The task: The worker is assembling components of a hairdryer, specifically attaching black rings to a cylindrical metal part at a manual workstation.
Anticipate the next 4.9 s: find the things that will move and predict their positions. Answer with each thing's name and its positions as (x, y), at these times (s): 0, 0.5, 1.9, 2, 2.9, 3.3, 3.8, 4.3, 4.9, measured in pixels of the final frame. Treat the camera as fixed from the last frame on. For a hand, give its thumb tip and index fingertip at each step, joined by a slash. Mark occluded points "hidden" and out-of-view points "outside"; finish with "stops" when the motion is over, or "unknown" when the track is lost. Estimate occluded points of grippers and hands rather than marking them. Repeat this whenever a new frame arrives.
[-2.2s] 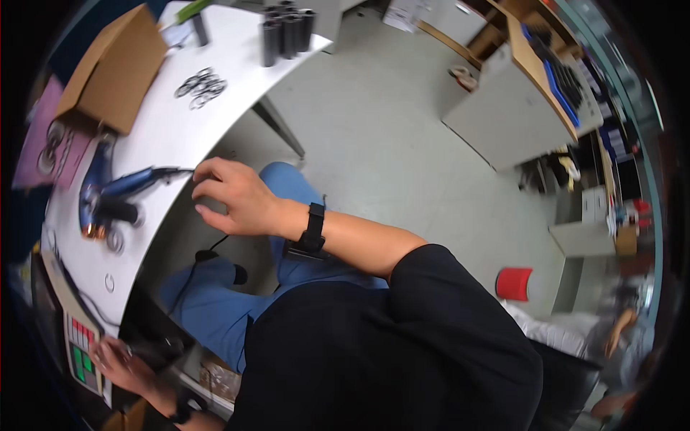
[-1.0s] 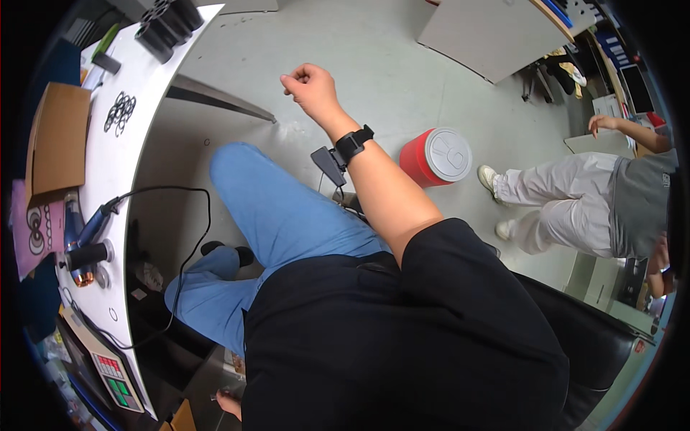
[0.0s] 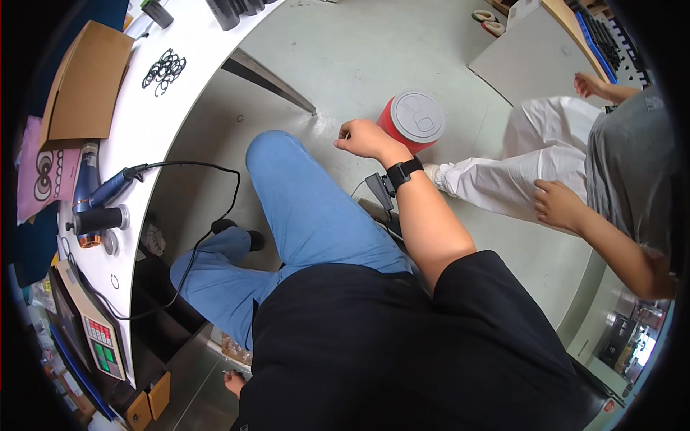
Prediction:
clear plastic wrapper: hidden hidden hidden hidden hidden (241, 367) (240, 340) (239, 346) hidden
right hand: (337, 145)/(342, 141) (336, 150)/(342, 146) (327, 158)/(332, 153) (326, 159)/(331, 152) (344, 153)/(350, 145) (360, 137)/(363, 136) (386, 118)/(392, 123) (381, 114)/(386, 119) (400, 114)/(405, 119)

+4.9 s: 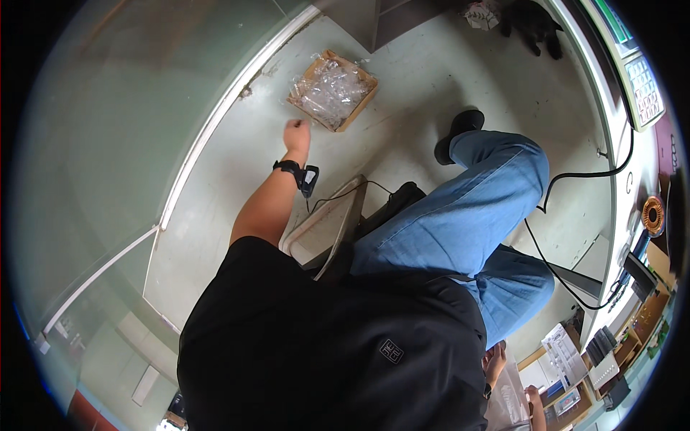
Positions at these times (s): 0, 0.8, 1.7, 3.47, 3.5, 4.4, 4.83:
small cardboard box of plastic scraps: (333, 91) (339, 105) (351, 122) hidden hidden (518, 242) (525, 291)
left hand: (305, 119)/(302, 117) (324, 134)/(326, 132) (319, 146)/(322, 144) (465, 106)/(461, 108) (469, 113)/(465, 115) (506, 199)/(502, 195) (507, 156)/(504, 156)
right hand: (499, 343)/(493, 343) (495, 343)/(490, 343) (491, 339)/(486, 340) (447, 367)/(443, 372) (447, 368)/(443, 373) (444, 370)/(443, 374) (452, 365)/(449, 370)

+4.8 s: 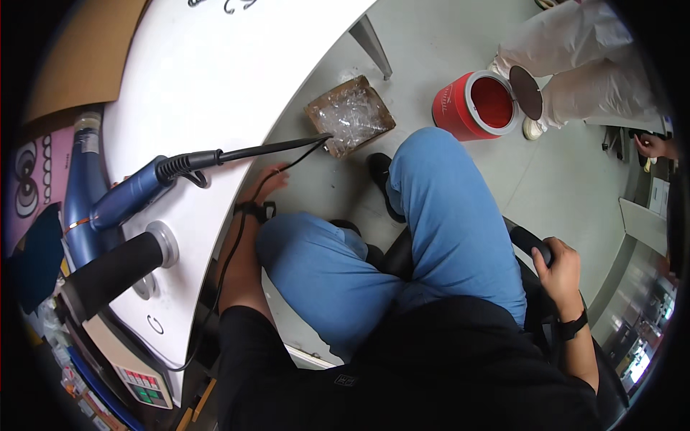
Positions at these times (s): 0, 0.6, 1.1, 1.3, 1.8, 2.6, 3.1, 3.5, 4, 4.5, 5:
left hand: (280, 177)/(284, 171) (267, 258)/(271, 253) (282, 290)/(284, 282) (281, 294)/(284, 287) (303, 302)/(305, 297) (295, 301)/(305, 299) (260, 279)/(259, 270) (290, 258)/(268, 243) (285, 255)/(262, 239) (263, 283)/(238, 275) (257, 268)/(234, 263)
right hand: (536, 249)/(546, 245) (525, 259)/(534, 244) (522, 260)/(522, 231) (519, 259)/(521, 230) (522, 259)/(525, 229) (525, 261)/(529, 232) (528, 258)/(532, 232) (530, 254)/(536, 231) (533, 251)/(538, 230) (535, 252)/(538, 229) (527, 256)/(528, 230)

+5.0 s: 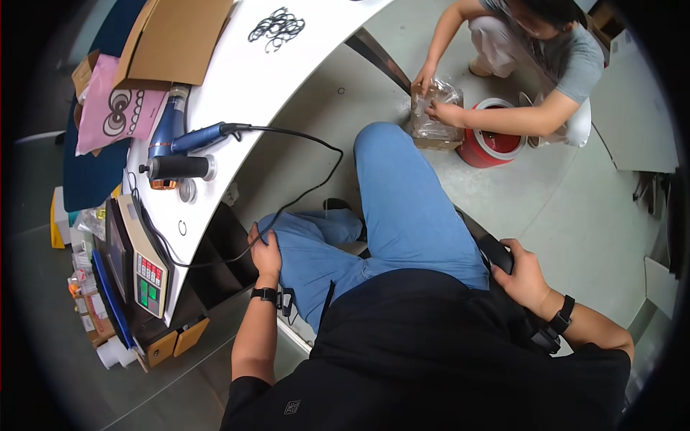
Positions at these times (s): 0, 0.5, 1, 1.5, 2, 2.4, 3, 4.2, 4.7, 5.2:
right hand: (498, 267)/(504, 242) (495, 269)/(499, 242) (498, 267)/(505, 241) (499, 266)/(505, 241) (501, 267)/(507, 242) (504, 266)/(510, 242) (505, 232)/(512, 226) (313, 26)/(317, 20) (321, 27)/(323, 20) (316, 34)/(317, 27)

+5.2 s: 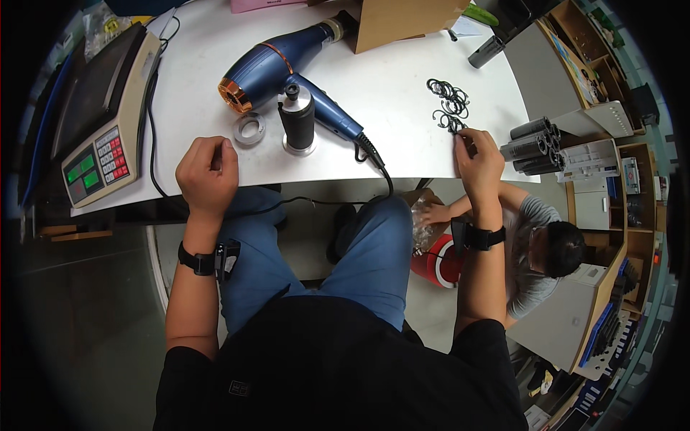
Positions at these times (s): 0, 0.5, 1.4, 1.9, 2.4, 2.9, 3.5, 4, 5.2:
black retaining ring: (456, 128) (455, 127) (466, 170) (352, 222) (316, 223) (313, 230) (344, 233) (345, 251) (365, 264)
black retaining ring: hidden hidden hidden hidden (459, 128) (477, 142) (372, 230) (368, 245) (375, 242)
right hand: (460, 137)/(464, 132) (457, 135)/(460, 129) (477, 168)/(470, 174) (387, 192)/(374, 185) (457, 134)/(460, 126) (496, 145)/(488, 144) (387, 231)/(379, 233) (382, 246)/(377, 249) (381, 243)/(375, 244)

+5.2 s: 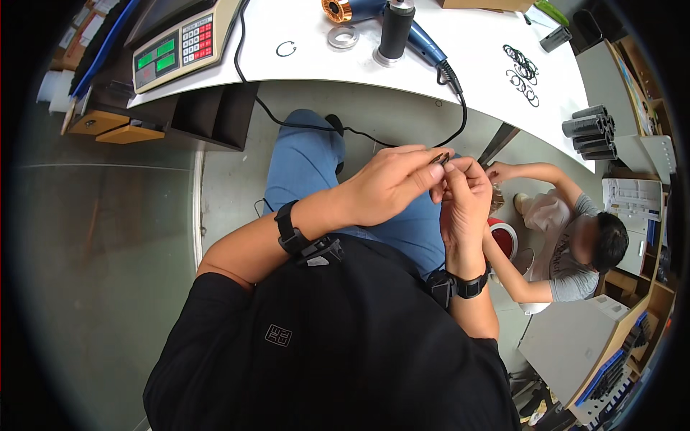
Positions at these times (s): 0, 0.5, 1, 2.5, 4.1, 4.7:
black retaining ring: (439, 159) (426, 152) (421, 155) hidden hidden hidden
black retaining ring: (444, 161) (436, 156) (428, 166) (444, 11) hidden hidden
left hand: (437, 159)/(450, 164) (427, 156)/(447, 155) (419, 158)/(423, 151) (394, 64)/(380, 23) (354, 16)/(348, 14) unknown
right hand: (450, 163)/(444, 163) (440, 162)/(436, 166) (438, 167)/(433, 162) (441, 22)/outside (473, 72)/(477, 81) (466, 76)/(473, 82)

